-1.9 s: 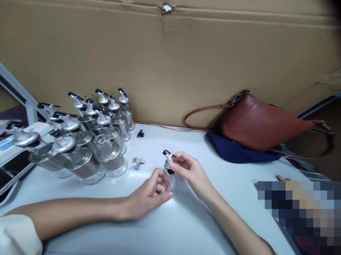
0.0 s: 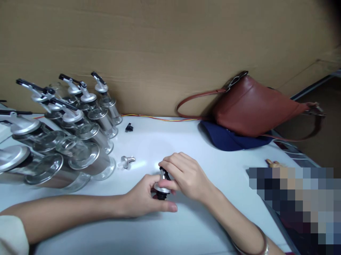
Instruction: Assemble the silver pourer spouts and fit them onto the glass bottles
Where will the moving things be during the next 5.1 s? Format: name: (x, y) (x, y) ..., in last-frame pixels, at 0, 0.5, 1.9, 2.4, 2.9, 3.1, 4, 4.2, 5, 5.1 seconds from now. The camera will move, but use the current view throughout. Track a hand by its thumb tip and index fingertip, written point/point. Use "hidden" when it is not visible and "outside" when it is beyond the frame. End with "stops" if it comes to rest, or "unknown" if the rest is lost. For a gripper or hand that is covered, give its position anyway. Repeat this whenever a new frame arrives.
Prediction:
silver pourer spout: (162, 186) (163, 194) (165, 196) (159, 197) (164, 195) (162, 179) (162, 173) (161, 173) (167, 183) (169, 181)
black spout lever: (165, 173) hidden hidden (161, 183) (176, 166) (183, 143) (178, 138) (176, 139) (179, 137) (179, 137)
small black nozzle cap: hidden hidden hidden hidden (163, 177) (152, 169) (164, 160) (164, 160) (167, 166) (168, 167)
black rubber stopper: (161, 196) (161, 201) hidden hidden hidden (168, 185) hidden hidden (159, 186) (158, 185)
left hand: (179, 205)/(171, 195) (176, 211)/(169, 204) (176, 208)/(168, 207) (177, 217)/(158, 201) (176, 214)/(168, 202) (174, 195)/(169, 184) (166, 180)/(163, 175) (166, 180)/(164, 177) (168, 195)/(169, 183) (168, 190)/(170, 182)
right hand: (159, 185)/(159, 169) (164, 188)/(167, 182) (164, 181)/(168, 185) (158, 199)/(159, 179) (177, 153)/(177, 165) (187, 141)/(185, 142) (185, 148)/(178, 142) (182, 149)/(176, 145) (167, 167)/(180, 179) (169, 164)/(183, 176)

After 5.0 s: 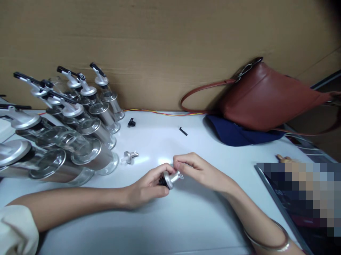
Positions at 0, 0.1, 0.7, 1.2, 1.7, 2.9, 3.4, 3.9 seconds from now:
silver pourer spout: (171, 179) (173, 177) (166, 177) (165, 170) stops
small black nozzle cap: (171, 162) (171, 163) (174, 167) (169, 157) hidden (196, 167) (196, 169) hidden
small black nozzle cap: (191, 170) (191, 170) (191, 170) (191, 170) (191, 170) (191, 170) (191, 170) (190, 163)
left hand: (172, 191)/(173, 179) (172, 186)/(174, 178) (179, 187)/(163, 174) (169, 158)/(171, 170) (175, 168)/(173, 177) (169, 165)/(171, 171) stops
right hand: (171, 163)/(185, 175) (174, 160)/(188, 172) (170, 161)/(185, 172) (171, 157)/(171, 164) (170, 159)/(177, 173) (197, 168)/(195, 170) (197, 174)/(194, 170) (193, 165)/(190, 167)

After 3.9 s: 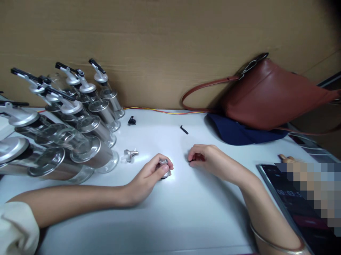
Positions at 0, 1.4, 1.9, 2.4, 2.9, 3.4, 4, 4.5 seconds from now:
silver pourer spout: (165, 169) (166, 158) (172, 151) (170, 156) (171, 158) (171, 164) (170, 160) (166, 159)
black rubber stopper: hidden (167, 164) (178, 153) (176, 156) (175, 158) (178, 162) (176, 160) (173, 159)
left hand: (169, 164)/(171, 170) (171, 162)/(161, 159) (165, 160)/(169, 149) (166, 158)/(165, 159) (170, 161)/(167, 156) (177, 175)/(167, 164) (169, 162)/(170, 165) (161, 151)/(157, 168)
right hand: (194, 163)/(190, 165) (168, 169)/(176, 164) (180, 158)/(180, 153) (180, 158)/(176, 156) (175, 155)/(179, 162) (174, 154)/(185, 170) (174, 157)/(188, 169) (171, 161)/(171, 165)

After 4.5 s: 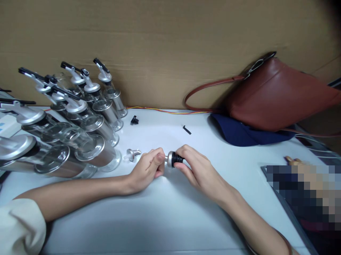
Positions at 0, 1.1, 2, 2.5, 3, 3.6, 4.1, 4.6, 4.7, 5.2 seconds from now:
silver pourer spout: (169, 159) (172, 159) (178, 207) (176, 202) (177, 201) (178, 201) (177, 201) (168, 175) (166, 167) (152, 158)
black rubber stopper: (176, 159) (180, 160) (174, 139) (139, 120) (140, 119) (141, 126) stops
black rubber stopper: (134, 120) (134, 120) (134, 120) (134, 120) (134, 120) (133, 112) (151, 118) (150, 123) stops
left hand: (165, 151)/(160, 168) (169, 158)/(166, 167) (174, 210)/(165, 211) (173, 212)/(167, 207) (175, 210)/(169, 203) (178, 213)/(170, 204) (177, 213)/(170, 204) (173, 183)/(165, 186) (168, 176)/(166, 181) (167, 175)/(167, 169)
right hand: (175, 161)/(175, 165) (184, 154)/(191, 170) (176, 140)/(172, 134) (137, 120)/(138, 115) (137, 122)/(138, 117) (132, 114)/(134, 109) (144, 120)/(145, 116) (156, 149)/(164, 153) (161, 161)/(165, 165) (164, 167)/(157, 160)

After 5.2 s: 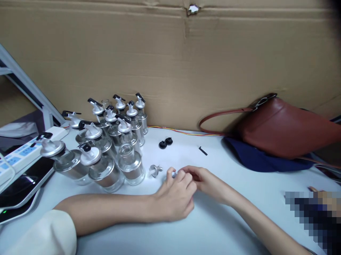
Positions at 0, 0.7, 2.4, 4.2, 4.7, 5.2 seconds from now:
silver pourer spout: (175, 176) (159, 178) stops
glass bottle with steel sleeve: (106, 174) (106, 174) (188, 214) hidden hidden (104, 171)
silver pourer spout: (90, 155) (90, 155) (219, 223) (168, 234) (90, 207) (157, 178)
black spout lever: (85, 147) (85, 147) (234, 216) (155, 214) (72, 203) (152, 171)
left hand: (191, 195)/(190, 188) (182, 238)/(186, 234) (219, 236)/(217, 205) unknown
right hand: (189, 185)/(180, 179) (174, 165)/(167, 161) (204, 223)/(203, 202) unknown

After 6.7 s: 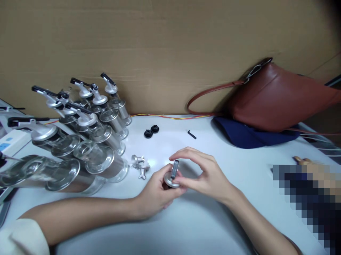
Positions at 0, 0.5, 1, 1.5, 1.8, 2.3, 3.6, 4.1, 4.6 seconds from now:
black spout lever: (192, 135) (192, 135) (192, 135) (192, 135) (192, 135) (192, 135) (189, 138) (190, 138) (191, 142)
black spout lever: (175, 169) (179, 172) (194, 148) (203, 142) (205, 144) (198, 137) (193, 136) (192, 137) (194, 140)
left hand: (188, 187)/(178, 181) (191, 194)/(177, 186) (193, 196)/(180, 186) (194, 196)/(181, 187) (192, 195)/(181, 187) (191, 194)/(181, 187) (193, 194)/(180, 185) stops
right hand: (171, 176)/(172, 163) (175, 172)/(179, 174) (196, 142)/(190, 145) (208, 144)/(210, 142) (203, 148)/(202, 146) (194, 148)/(194, 136) (194, 150)/(186, 147) (192, 152)/(185, 149) (185, 167)/(177, 168)

